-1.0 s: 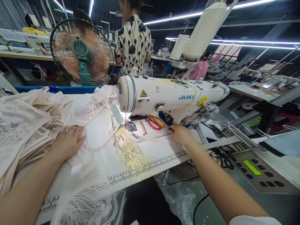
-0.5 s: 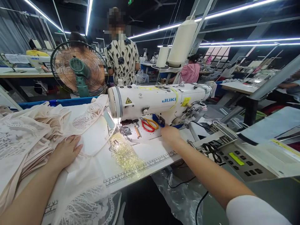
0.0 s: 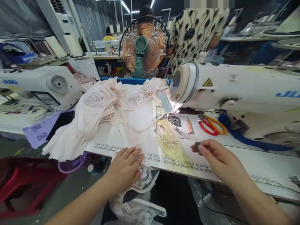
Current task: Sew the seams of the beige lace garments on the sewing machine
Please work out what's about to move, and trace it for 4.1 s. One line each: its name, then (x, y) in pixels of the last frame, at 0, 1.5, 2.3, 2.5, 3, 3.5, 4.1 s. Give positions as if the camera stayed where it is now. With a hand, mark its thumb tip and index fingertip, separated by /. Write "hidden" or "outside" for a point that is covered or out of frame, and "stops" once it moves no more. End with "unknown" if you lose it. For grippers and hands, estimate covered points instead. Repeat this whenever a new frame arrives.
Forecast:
small dark metal blade: (197, 147) (152, 132) (138, 125) (137, 127) (137, 130) (141, 134) (137, 130)
left hand: (142, 169)/(145, 157) (136, 144)/(140, 135) (137, 147)/(141, 136) (137, 149)/(141, 136) (137, 150)/(141, 136) (137, 150)/(142, 137) (136, 150)/(138, 137)
right hand: (199, 147)/(196, 149) (159, 138)/(156, 138) (144, 130)/(145, 134) (145, 132)/(144, 136) (146, 134)/(145, 138) (150, 141)/(150, 145) (146, 136)/(146, 138)

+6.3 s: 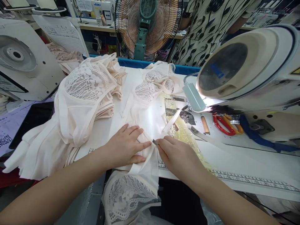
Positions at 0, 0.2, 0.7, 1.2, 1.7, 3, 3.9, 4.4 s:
beige lace garment: (144, 141) (145, 140) (144, 138) (143, 142) (143, 142) (158, 142) (162, 141) (158, 143)
small dark metal blade: (155, 142) (154, 142) (189, 146) (266, 149) (274, 152) stops
beige elastic strip: (172, 122) (172, 122) (172, 122) (172, 122) (176, 123) (180, 123) (182, 122) (186, 122)
left hand: (145, 160)/(149, 143) (145, 160)/(150, 143) (143, 157)/(149, 143) (145, 137)/(152, 130) (144, 132)/(145, 132) (170, 144)/(167, 146) (172, 146)/(168, 148) (168, 147)/(167, 149)
right hand: (162, 146)/(158, 149) (162, 147)/(159, 152) (195, 148)/(189, 147) (259, 151)/(252, 146) (156, 144)/(151, 141) (174, 146)/(166, 149) (184, 138)/(186, 141) (186, 135)/(189, 145)

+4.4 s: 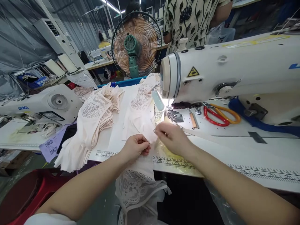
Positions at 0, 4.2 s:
beige lace garment: (141, 141) (144, 87)
beige elastic strip: (160, 121) (182, 132)
left hand: (149, 144)/(147, 145) (155, 103)/(156, 97)
right hand: (157, 132)/(159, 139) (191, 131)/(196, 136)

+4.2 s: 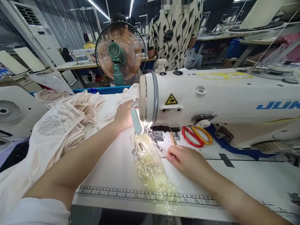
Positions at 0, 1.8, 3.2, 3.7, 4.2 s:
beige lace garment: (123, 103) (116, 113) stops
beige elastic strip: (162, 152) (187, 171) (171, 161) (172, 161) (176, 162)
left hand: (136, 119)/(137, 112) (148, 128)/(150, 119) (139, 124)/(144, 123) (144, 129)/(145, 127) unknown
right hand: (170, 154)/(175, 162) (206, 189)/(214, 199) (180, 171)/(188, 179) (183, 173)/(192, 182) (187, 176)/(193, 184)

